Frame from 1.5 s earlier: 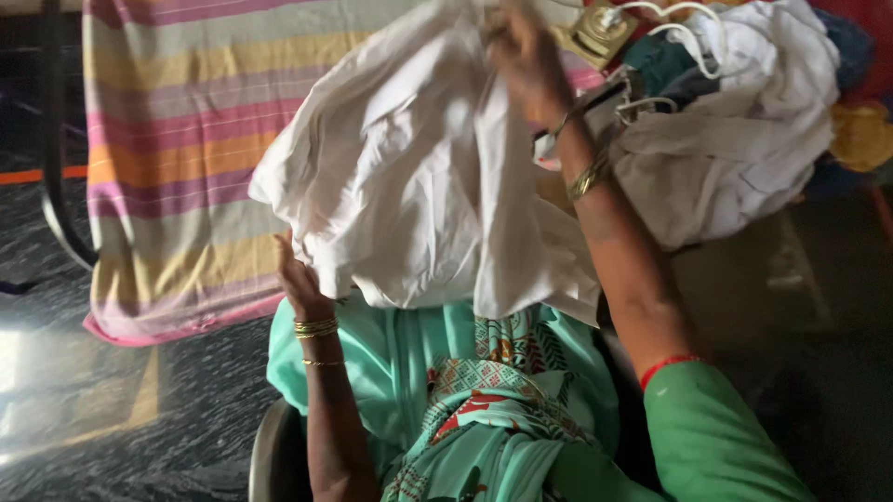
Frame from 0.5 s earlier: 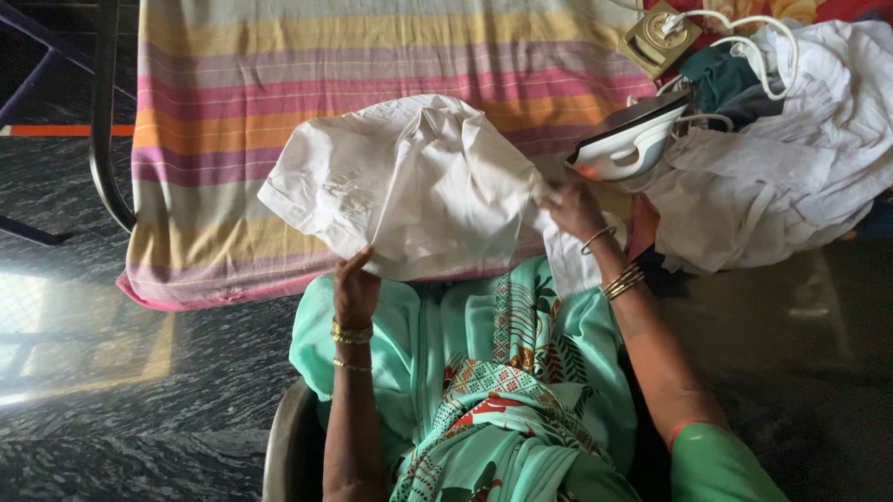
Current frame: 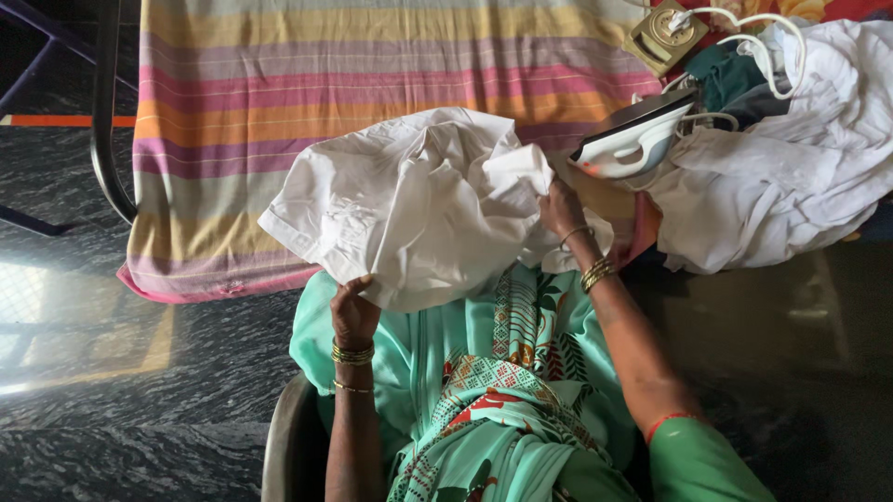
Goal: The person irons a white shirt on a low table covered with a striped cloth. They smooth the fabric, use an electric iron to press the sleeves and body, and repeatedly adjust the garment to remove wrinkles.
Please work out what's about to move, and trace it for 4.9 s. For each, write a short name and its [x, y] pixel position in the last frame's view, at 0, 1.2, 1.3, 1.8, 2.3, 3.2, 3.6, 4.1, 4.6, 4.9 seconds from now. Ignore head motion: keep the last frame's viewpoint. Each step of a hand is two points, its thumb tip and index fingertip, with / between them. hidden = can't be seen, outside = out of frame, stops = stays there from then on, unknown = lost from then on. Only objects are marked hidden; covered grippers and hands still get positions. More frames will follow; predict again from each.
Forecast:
white long-sleeved shirt: [426, 206] [459, 235] [464, 248] [438, 195] [450, 203] outside [411, 78] [420, 92] [420, 111] [417, 90]
left hand: [354, 284]/[366, 271] [474, 274]/[468, 246] [474, 270]/[468, 244] [382, 236]/[390, 222] [366, 262]/[387, 250] [235, 8]/outside [329, 196]/[332, 193] [317, 215]/[322, 211] [311, 225]/[277, 233] [402, 186]/[383, 160]
right hand: [541, 194]/[551, 168] [556, 346]/[542, 324] [583, 381]/[565, 358] [554, 311]/[548, 278] [522, 251]/[526, 224] outside [545, 143]/[535, 137] [558, 162]/[546, 142] [536, 205]/[526, 202] [523, 192]/[515, 188]

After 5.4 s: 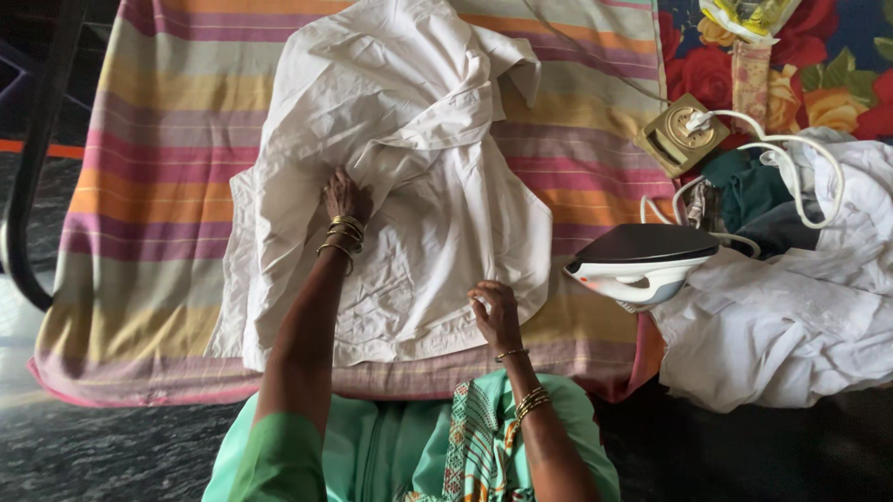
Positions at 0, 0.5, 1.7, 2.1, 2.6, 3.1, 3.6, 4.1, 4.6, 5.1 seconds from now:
white long-sleeved shirt: [393, 181] [385, 193] [336, 221] [355, 229] [386, 239] [394, 240] [402, 258] [395, 256] [394, 288] [396, 264]
left hand: [370, 187]/[345, 166] [359, 329]/[367, 325] [323, 347]/[328, 326] [309, 328]/[313, 324] [439, 385]/[431, 350] [459, 363]/[467, 352] [469, 384]/[487, 362] [486, 392]/[482, 367] [520, 398]/[524, 369] [501, 372]/[500, 343]
right hand: [475, 302]/[474, 294] [475, 291]/[475, 284] [496, 374]/[533, 340] [545, 410]/[630, 380] [495, 378]/[509, 364] [482, 421]/[475, 417] [487, 420]/[484, 407] [530, 423]/[536, 390] [571, 430]/[600, 384] [633, 431]/[660, 414]

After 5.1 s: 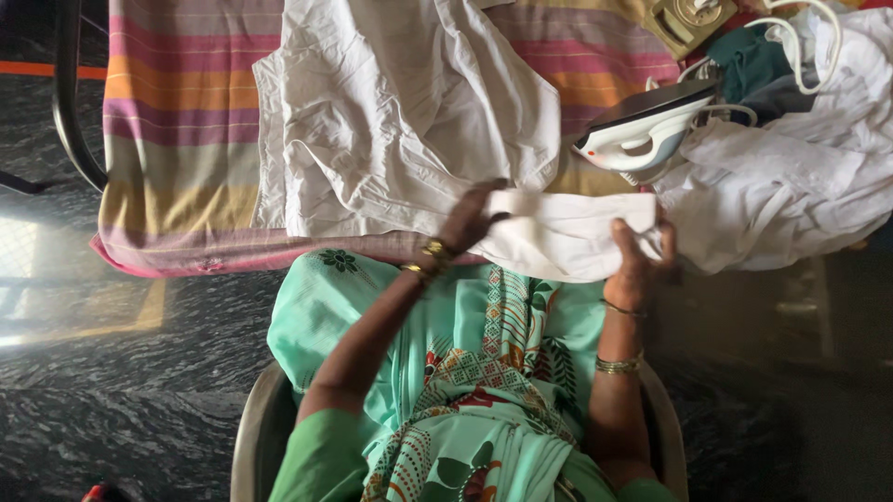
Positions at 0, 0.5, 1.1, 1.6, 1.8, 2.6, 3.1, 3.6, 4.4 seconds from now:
white long-sleeved shirt: [412, 105] [402, 91] [335, 2] [296, 26] [291, 26] [285, 38] [289, 40] [286, 42] [282, 72]
left hand: [505, 213]/[505, 184] [451, 226]/[452, 216] [352, 118]/[331, 94] [326, 145]/[305, 125] [312, 126]/[319, 129] [341, 113]/[351, 98] [317, 97]/[314, 88] [335, 180]/[331, 129] [302, 175]/[312, 187]
right hand: [617, 225]/[641, 212] [744, 228]/[751, 209] [640, 212]/[643, 200] [568, 183]/[582, 177] [570, 180]/[584, 174] [567, 188]/[608, 162] [565, 193]/[607, 185] [573, 194]/[595, 186] [567, 192]/[580, 192]

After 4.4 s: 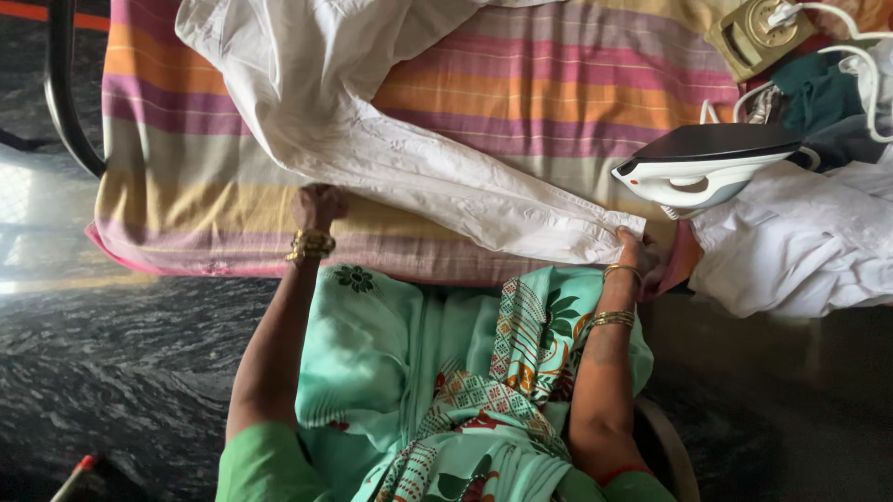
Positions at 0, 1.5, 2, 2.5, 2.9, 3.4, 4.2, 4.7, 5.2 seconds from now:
white long-sleeved shirt: [318, 70] [312, 81] [317, 77] [320, 61] [314, 48] [322, 32] [319, 54] [329, 59] [342, 64]
left hand: [333, 184]/[343, 197] [325, 202]/[313, 186] [326, 206]/[314, 188] [329, 202]/[317, 187] [318, 170]/[301, 153] [377, 84]/[380, 84] [394, 135]/[396, 111] [408, 142]/[411, 110] [467, 206]/[464, 165]
right hand: [621, 229]/[634, 228] [620, 227]/[643, 224] [517, 169]/[516, 163] [448, 121]/[456, 124] [449, 124]/[451, 120] [456, 131]/[458, 122] [457, 132]/[458, 114] [484, 232]/[500, 201] [564, 205]/[573, 197]

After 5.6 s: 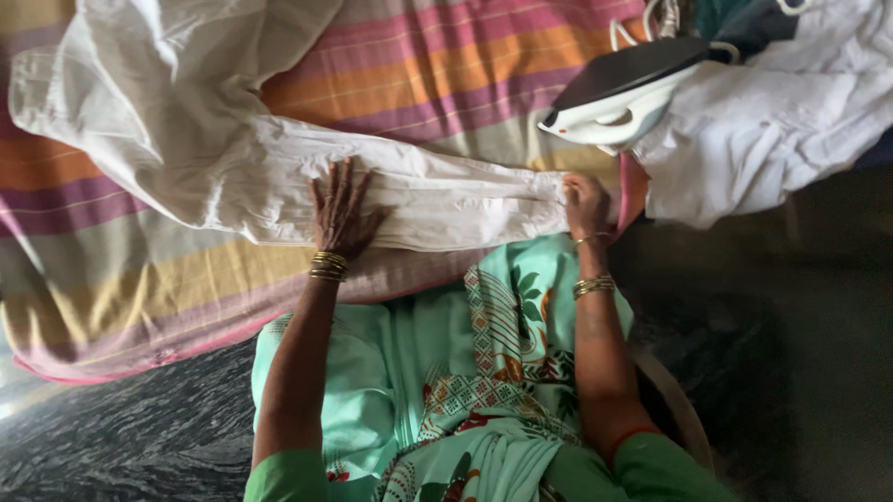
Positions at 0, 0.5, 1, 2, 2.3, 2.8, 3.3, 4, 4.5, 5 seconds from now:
white long-sleeved shirt: [188, 112] [223, 96] [218, 110] [208, 137] [204, 145] [207, 150] [208, 153] [214, 146] [204, 149] [196, 129]
white electric iron: [621, 95] [621, 95] [621, 95] [482, 143] [461, 201] [432, 183] [440, 206] [449, 231] [451, 189] [453, 197]
left hand: [387, 210]/[368, 168] [440, 205]/[428, 168] [435, 212]/[415, 166] [395, 252]/[400, 243] [393, 255]/[397, 250] [391, 260]/[396, 254] [386, 256]/[390, 255] [374, 237]/[367, 217] [383, 243]/[365, 215] [367, 152]/[360, 133]
right hand: [565, 187]/[565, 178] [562, 197]/[585, 173] [617, 165]/[662, 154] [506, 139]/[510, 103] [466, 196]/[453, 163] [436, 181]/[428, 147] [454, 205]/[435, 177] [475, 230]/[442, 214] [462, 180]/[452, 149] [454, 190]/[449, 158]

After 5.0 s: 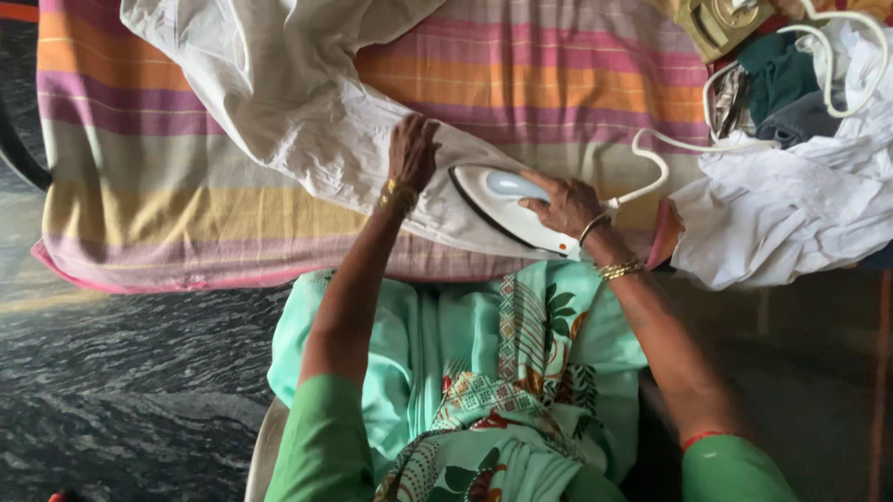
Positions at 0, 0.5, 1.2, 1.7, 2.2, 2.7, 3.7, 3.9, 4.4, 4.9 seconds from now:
white long-sleeved shirt: [286, 77] [294, 58] [296, 33] [275, 15] [270, 11] [262, 11] [256, 26] [268, 22] stops
white electric iron: [513, 206] [510, 197] [470, 148] [447, 131] [410, 103] [396, 104] [383, 140] [372, 129] [357, 137] [357, 137]
left hand: [437, 144]/[437, 125] [423, 103]/[419, 102] [381, 71]/[386, 73] [337, 43]/[343, 39] [336, 32]/[344, 19] [307, 141]/[285, 74] [273, 148]/[265, 158] [277, 152]/[272, 160] [269, 151]/[250, 148] [268, 132]/[267, 127]
right hand: [520, 200]/[521, 169] [517, 189]/[528, 164] [477, 139]/[489, 115] [449, 118]/[460, 92] [414, 89]/[422, 61] [397, 90]/[403, 59] [383, 137]/[378, 108] [368, 119]/[367, 88] [353, 131]/[344, 98] [350, 130]/[342, 96]

